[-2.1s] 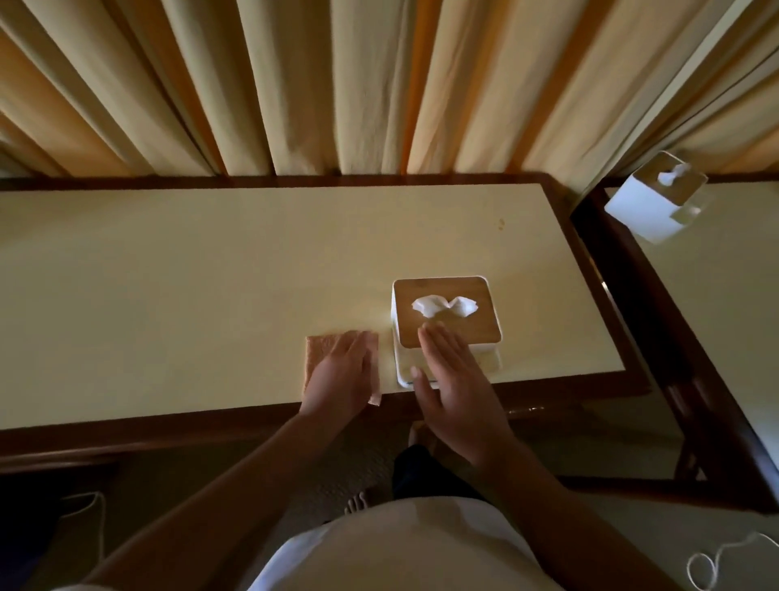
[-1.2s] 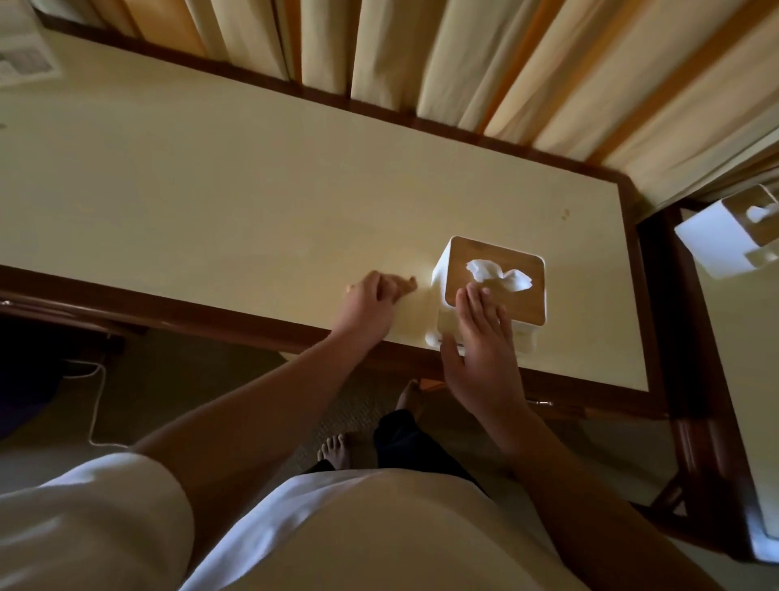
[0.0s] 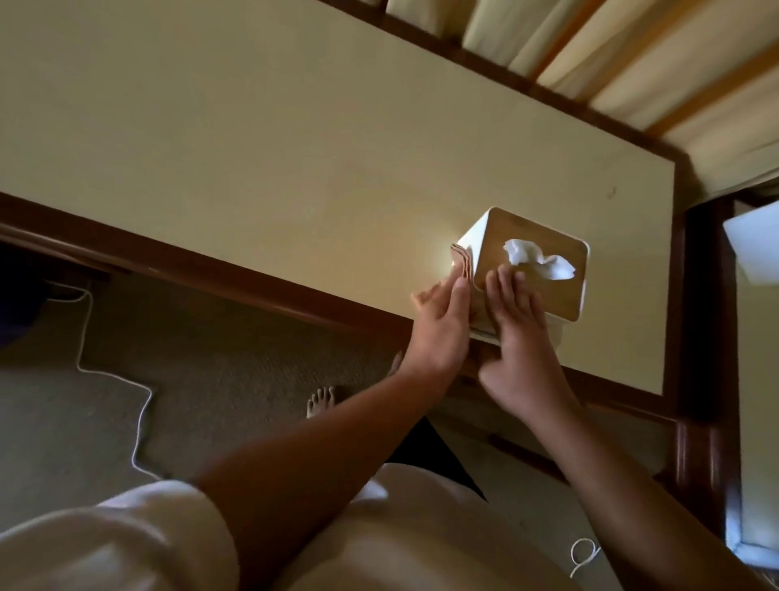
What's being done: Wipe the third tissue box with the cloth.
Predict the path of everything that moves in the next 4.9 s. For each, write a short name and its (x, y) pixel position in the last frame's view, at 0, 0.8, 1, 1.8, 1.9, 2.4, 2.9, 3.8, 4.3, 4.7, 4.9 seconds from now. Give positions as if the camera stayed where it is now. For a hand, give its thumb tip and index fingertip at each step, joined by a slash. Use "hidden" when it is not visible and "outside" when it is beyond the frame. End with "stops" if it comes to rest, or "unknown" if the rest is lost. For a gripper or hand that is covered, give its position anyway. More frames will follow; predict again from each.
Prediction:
white tissue box with wooden lid: (526, 271) (528, 270) (535, 270) (532, 266) (536, 267) (533, 266) (529, 266) (528, 267) (516, 277) (500, 290) (494, 280)
orange cloth: (458, 266) (463, 257) (482, 234) (474, 266) (479, 221) (478, 221) (468, 245) (465, 248) (409, 315) (388, 312) (388, 309)
left hand: (468, 276)/(481, 278) (460, 256)/(478, 273) (482, 237)/(499, 239) (472, 275)/(495, 269) (471, 239)/(496, 251) (463, 226)/(486, 239) (463, 251)/(491, 259) (464, 260)/(481, 267) (386, 285)/(405, 284) (363, 284)/(382, 280) (367, 283)/(385, 279)
right hand: (478, 347)/(496, 271) (481, 348)/(494, 270) (473, 348)/(490, 267) (457, 336)/(490, 262) (480, 341)/(491, 264) (487, 350)/(494, 269) (486, 351)/(497, 272) (487, 349)/(499, 269) (466, 302)/(490, 297) (485, 338)/(488, 307) (507, 350)/(498, 318)

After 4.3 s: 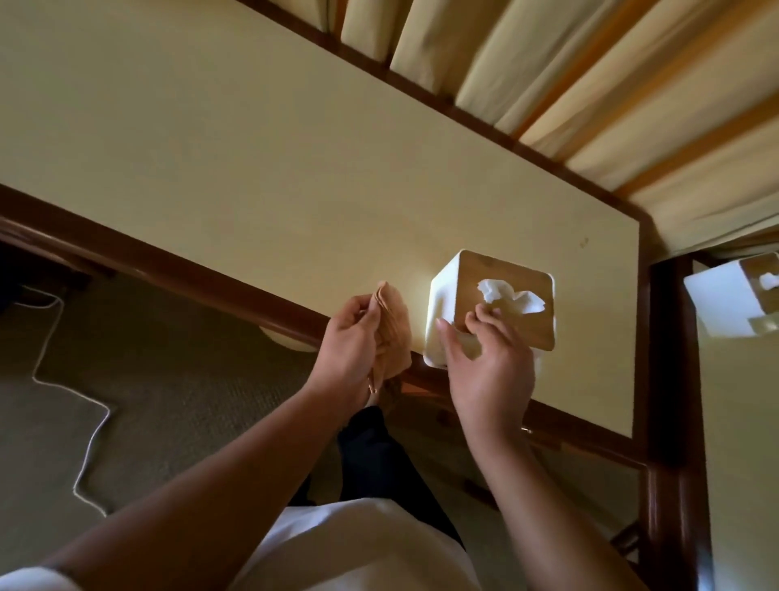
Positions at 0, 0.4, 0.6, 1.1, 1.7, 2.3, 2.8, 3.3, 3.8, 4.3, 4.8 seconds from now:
white tissue box with wooden lid: (494, 306) (478, 317) (474, 308) (471, 308) (476, 305) (483, 305) (491, 313) (490, 311) (496, 319) (504, 316) (503, 314)
orange cloth: (391, 334) (371, 328) (372, 324) (383, 331) (436, 237) (435, 273) (465, 260) (464, 284) (460, 329) (512, 361) (530, 360)
left hand: (370, 304)/(389, 305) (348, 301)/(367, 299) (352, 300)/(369, 298) (367, 316)/(382, 311) (434, 238)/(457, 257) (439, 283)/(455, 296) (458, 269)/(470, 256) (462, 293)/(470, 268) (447, 345)/(458, 314) (510, 380)/(516, 357) (533, 376)/(528, 348)
right hand: (446, 326)/(469, 323) (463, 364)/(467, 333) (483, 377)/(476, 344) (466, 385)/(470, 354) (447, 389)/(456, 340) (453, 385)/(466, 334) (447, 386)/(459, 337) (441, 385)/(461, 334) (497, 392)/(507, 355) (504, 405)/(524, 351) (514, 403)/(542, 342)

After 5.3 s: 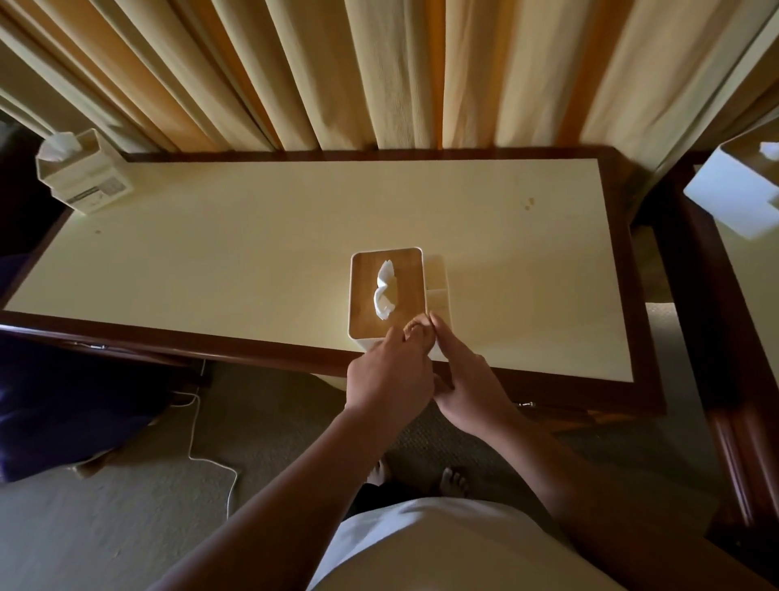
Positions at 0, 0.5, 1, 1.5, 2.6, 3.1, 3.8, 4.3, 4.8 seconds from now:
white tissue box with wooden lid: (392, 295) (391, 295) (384, 294) (385, 304) (377, 298) (380, 297) (384, 296) (378, 297) (376, 297)
orange cloth: (417, 327) (394, 349) (330, 345) (308, 336) (337, 282) (350, 267) (339, 308) (338, 303) (341, 293)
left hand: (422, 342)/(423, 318) (393, 349)/(406, 353) (300, 316)/(327, 314) (285, 308)/(305, 308) (332, 289)/(358, 290) (344, 271)/(373, 272) (328, 309)/(364, 310) (330, 310)/(362, 306) (340, 295)/(366, 301)
right hand: (427, 375)/(431, 307) (418, 372)/(425, 313) (386, 321)/(425, 309) (426, 311)/(429, 279) (348, 362)/(354, 315) (359, 363)/(355, 312) (355, 365)/(359, 317) (340, 363)/(358, 318) (362, 377)/(355, 313)

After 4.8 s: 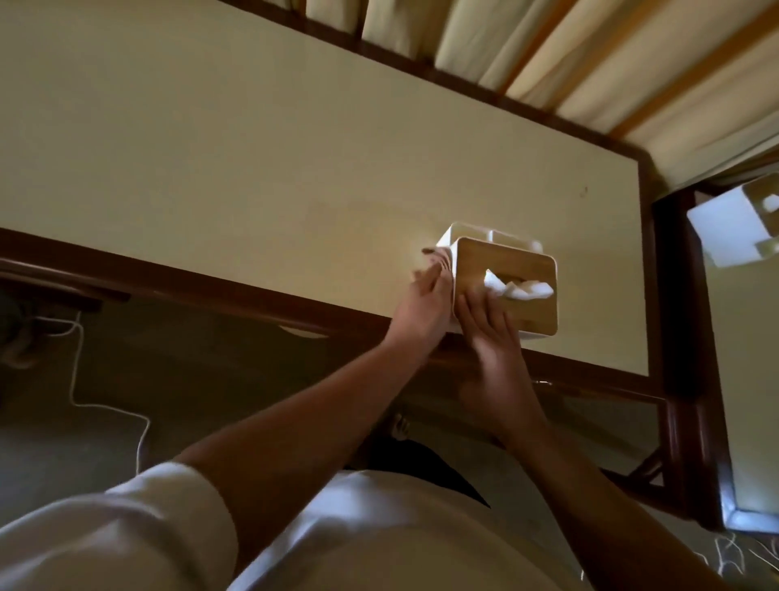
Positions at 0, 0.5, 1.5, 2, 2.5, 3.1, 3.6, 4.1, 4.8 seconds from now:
white tissue box with wooden lid: (500, 280) (499, 293) (490, 294) (495, 295) (496, 289) (502, 289) (498, 287) (500, 287) (509, 290)
orange cloth: (437, 261) (406, 338) (396, 313) (424, 272) (429, 245) (434, 256) (432, 279) (433, 265) (466, 227)
left hand: (448, 267)/(460, 275) (395, 308)/(413, 306) (387, 295)/(403, 296) (431, 281)/(430, 278) (424, 253)/(445, 265) (433, 266)/(449, 276) (432, 291)/(446, 301) (432, 275)/(445, 291) (464, 233)/(476, 268)
right hand: (467, 366)/(465, 292) (443, 345)/(466, 321) (494, 362)/(493, 328) (446, 356)/(476, 306) (453, 350)/(474, 300) (460, 355)/(485, 301) (461, 358)/(483, 303) stops

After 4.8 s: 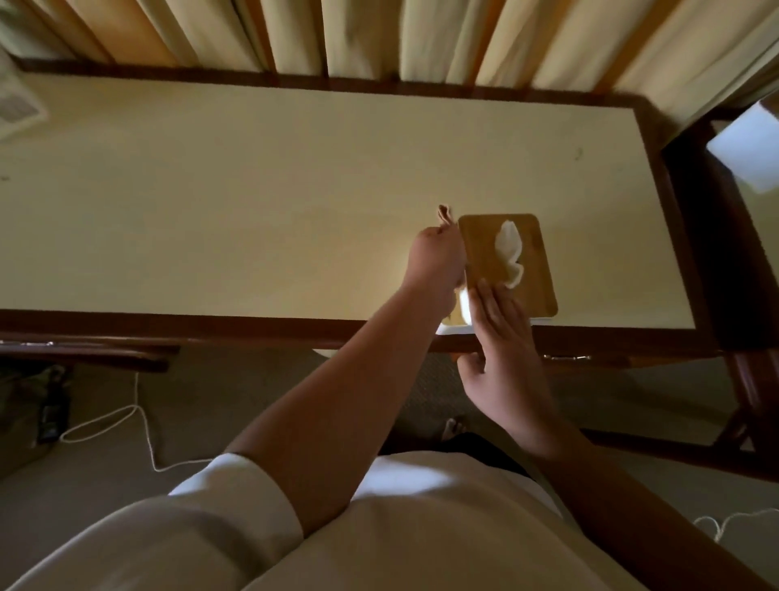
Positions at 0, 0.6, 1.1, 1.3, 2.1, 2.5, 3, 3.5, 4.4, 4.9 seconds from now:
orange cloth: (446, 218) (455, 268) (443, 264) (451, 273) (446, 276) (450, 289) hidden hidden hidden hidden
left hand: (445, 225)/(464, 255) (461, 235)/(477, 240) (457, 227)/(449, 246) (451, 253)/(464, 246) (445, 240)/(453, 245) (472, 184)/(463, 245) (489, 186)/(427, 202) (488, 191)/(468, 210) (466, 203)/(446, 216) (461, 197)/(445, 221)

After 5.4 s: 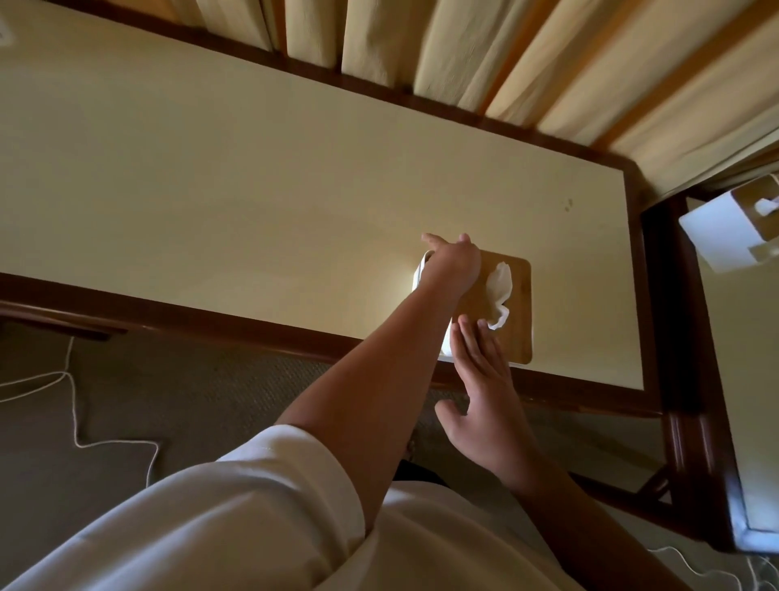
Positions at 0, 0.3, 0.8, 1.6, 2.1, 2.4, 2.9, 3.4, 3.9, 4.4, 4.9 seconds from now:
white tissue box with wooden lid: (488, 306) (489, 305) (472, 304) stops
orange cloth: hidden hidden (417, 260) (428, 268) (415, 282) (407, 290) (395, 302) (348, 241) (428, 256) (446, 259) (419, 330)
left hand: (456, 234)/(421, 239) (463, 239)/(449, 246) (406, 251)/(402, 226) (424, 275)/(426, 252) (408, 297)/(398, 307) (419, 290)/(407, 297) (421, 294)/(403, 308) (321, 208)/(341, 212) (422, 242)/(420, 208) (438, 261)/(450, 198) (417, 297)/(427, 259)
right hand: (444, 394)/(457, 319) (440, 391)/(455, 318) (428, 391)/(447, 321) (430, 386)/(449, 321) (434, 384)/(447, 321) (432, 382)/(446, 321) (430, 384)/(447, 321) stops

